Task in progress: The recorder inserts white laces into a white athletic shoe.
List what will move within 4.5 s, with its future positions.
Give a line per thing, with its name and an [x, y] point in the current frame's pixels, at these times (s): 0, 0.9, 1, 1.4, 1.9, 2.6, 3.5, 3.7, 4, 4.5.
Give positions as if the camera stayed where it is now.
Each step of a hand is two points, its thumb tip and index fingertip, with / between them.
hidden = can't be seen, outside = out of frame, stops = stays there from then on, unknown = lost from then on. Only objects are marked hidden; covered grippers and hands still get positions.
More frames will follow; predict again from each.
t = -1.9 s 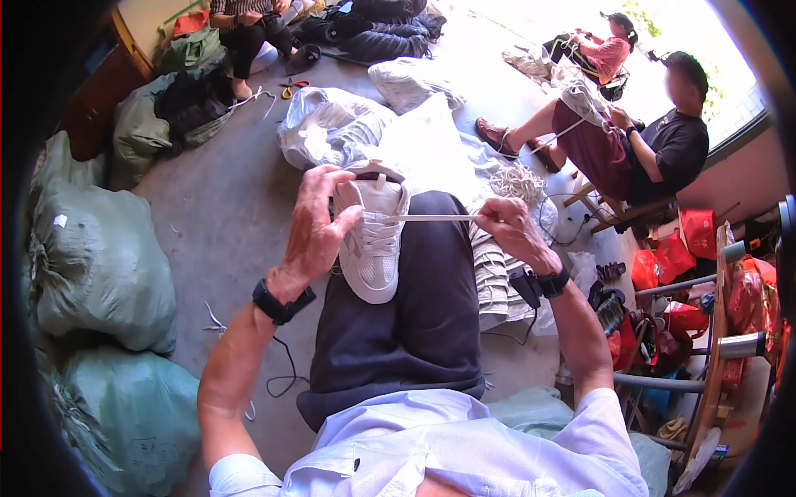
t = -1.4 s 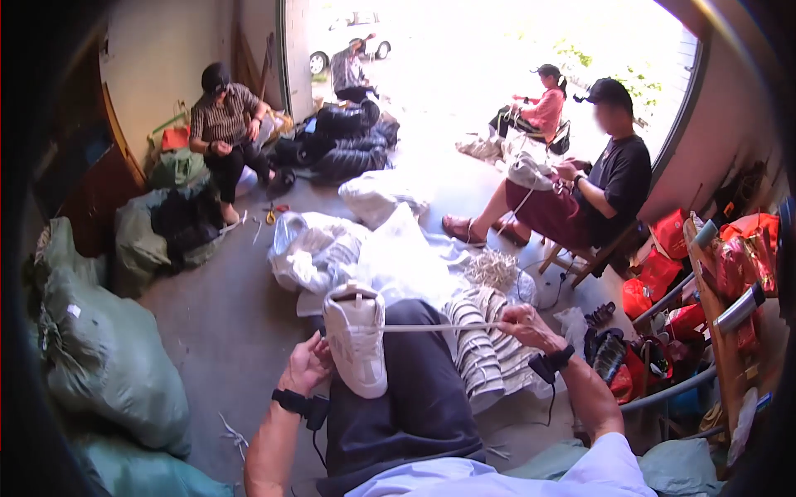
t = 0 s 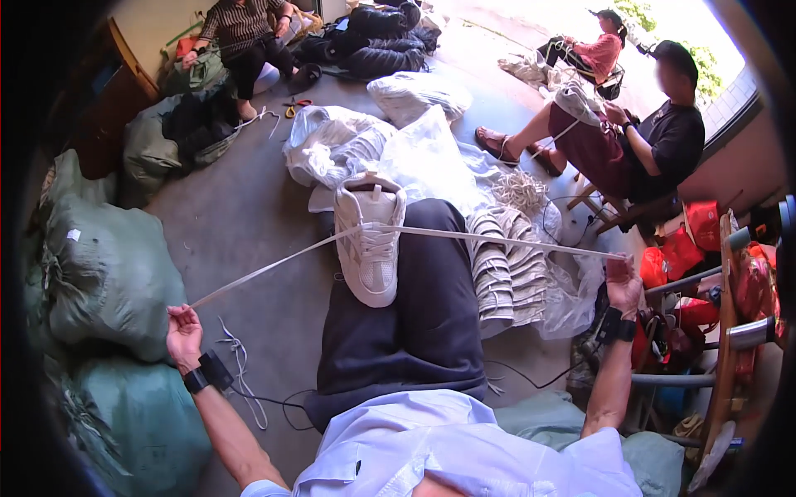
white shoelace: [378, 230] [366, 233] [368, 233] [370, 236] [375, 237] [374, 236] [372, 238] [367, 243] [370, 240] [396, 227]
left hand: [168, 311]/[168, 306] [188, 282]/[195, 281] [215, 261]/[222, 259] [304, 230]/[309, 228] [348, 231]/[348, 238] [349, 229]/[349, 222] [363, 194]/[368, 196] stops
right hand: [630, 257]/[627, 255] [405, 233]/[408, 230] [408, 234]/[411, 231] [405, 232]/[406, 231] [402, 230]/[407, 225] [407, 230]/[410, 220] [375, 199]/[376, 195] [377, 230]/[375, 226] [409, 214]/[404, 211] [559, 183]/[561, 183]

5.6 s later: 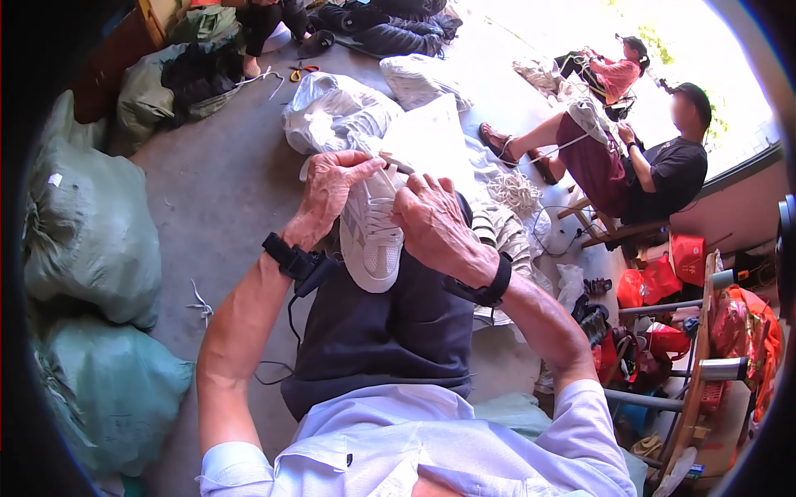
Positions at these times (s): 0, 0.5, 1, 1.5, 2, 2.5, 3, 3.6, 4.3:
white shoelace: [381, 214] [390, 207] [376, 204] [384, 202] [383, 203] [378, 203] [382, 202] [362, 203] [372, 210]
left hand: [377, 164]/[381, 165] [275, 125]/[277, 119] [94, 166]/[97, 169] [84, 159]/[88, 154] [121, 119]/[115, 126] [158, 170]/[158, 178] [137, 181]/[144, 176] [147, 190]/[155, 180] [301, 183]/[309, 190]
right hand: [412, 221]/[407, 209] [464, 227]/[464, 220] [413, 213]/[406, 200] [443, 219]/[440, 213] [502, 207]/[498, 202] [560, 215]/[558, 207] [590, 206]/[588, 200] [424, 202]/[420, 198] [407, 206]/[407, 203]

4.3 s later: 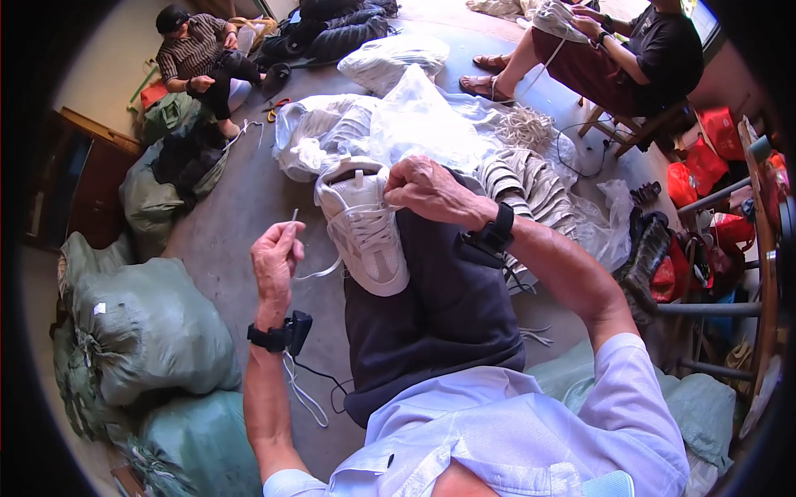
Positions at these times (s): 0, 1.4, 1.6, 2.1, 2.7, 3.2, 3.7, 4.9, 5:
white shoelace: [363, 217] [367, 221] [369, 227] [371, 223] [366, 223] [391, 202] [391, 200] [365, 210] [365, 211]
left hand: [291, 223]/[302, 224] [338, 219]/[338, 208] [341, 217]/[337, 215] [352, 188]/[351, 188] [331, 183]/[340, 183] [338, 180]/[344, 184] [336, 181]/[344, 182] [215, 256]/[221, 249] [219, 259]/[225, 253]
right hand: [393, 200]/[394, 196] [399, 202]/[395, 190] [385, 199]/[391, 193] [320, 168]/[325, 162] [382, 187]/[374, 187] [517, 95]/[520, 104] [532, 98]/[529, 101] [508, 94]/[504, 109] [471, 132]/[472, 151]

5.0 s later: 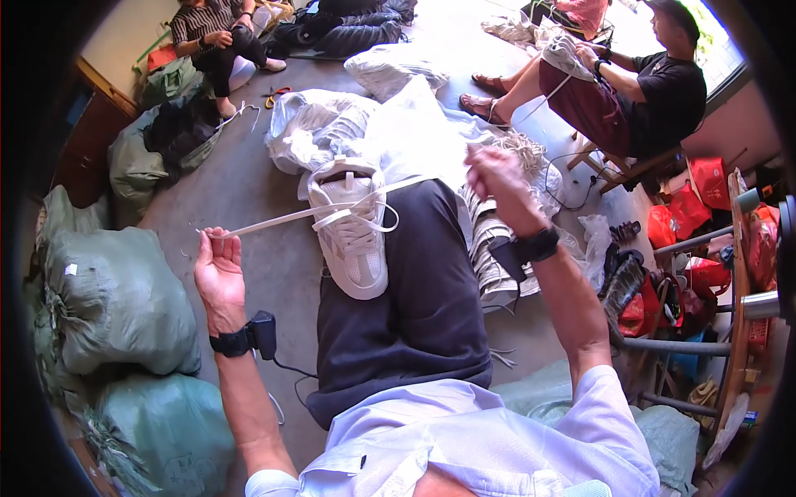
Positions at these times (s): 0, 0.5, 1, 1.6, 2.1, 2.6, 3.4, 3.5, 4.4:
left hand: [199, 237]/[206, 231] [195, 242]/[202, 239] [205, 237]/[212, 233] [206, 238]/[213, 235] [185, 242]/[193, 235] [204, 220]/[210, 213] [267, 204]/[273, 200] [271, 203]/[278, 201] [315, 209]/[320, 207]
right hand: [470, 149]/[468, 167] [418, 178]/[431, 183] [415, 215]/[419, 209] [455, 195]/[458, 190] [511, 196]/[515, 191] [529, 149]/[521, 143] [405, 191]/[400, 187] [403, 192]/[398, 189] [387, 181]/[393, 175]

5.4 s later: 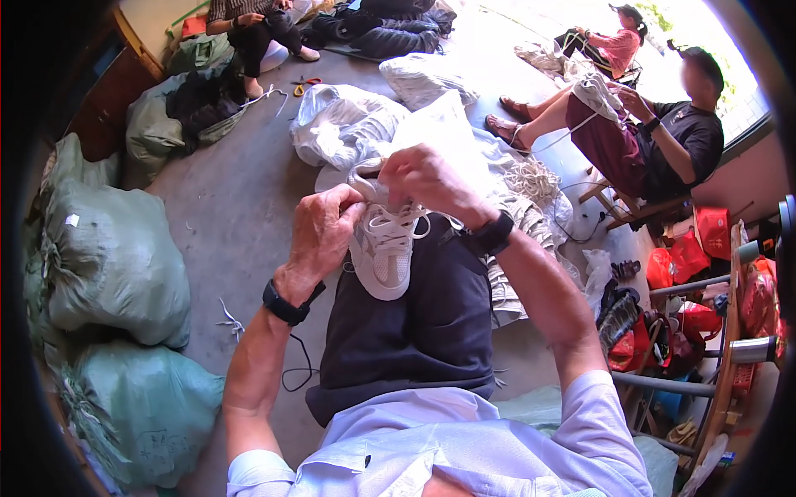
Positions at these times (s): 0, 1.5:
right hand: [391, 181]/[382, 186] [457, 174]/[454, 174]

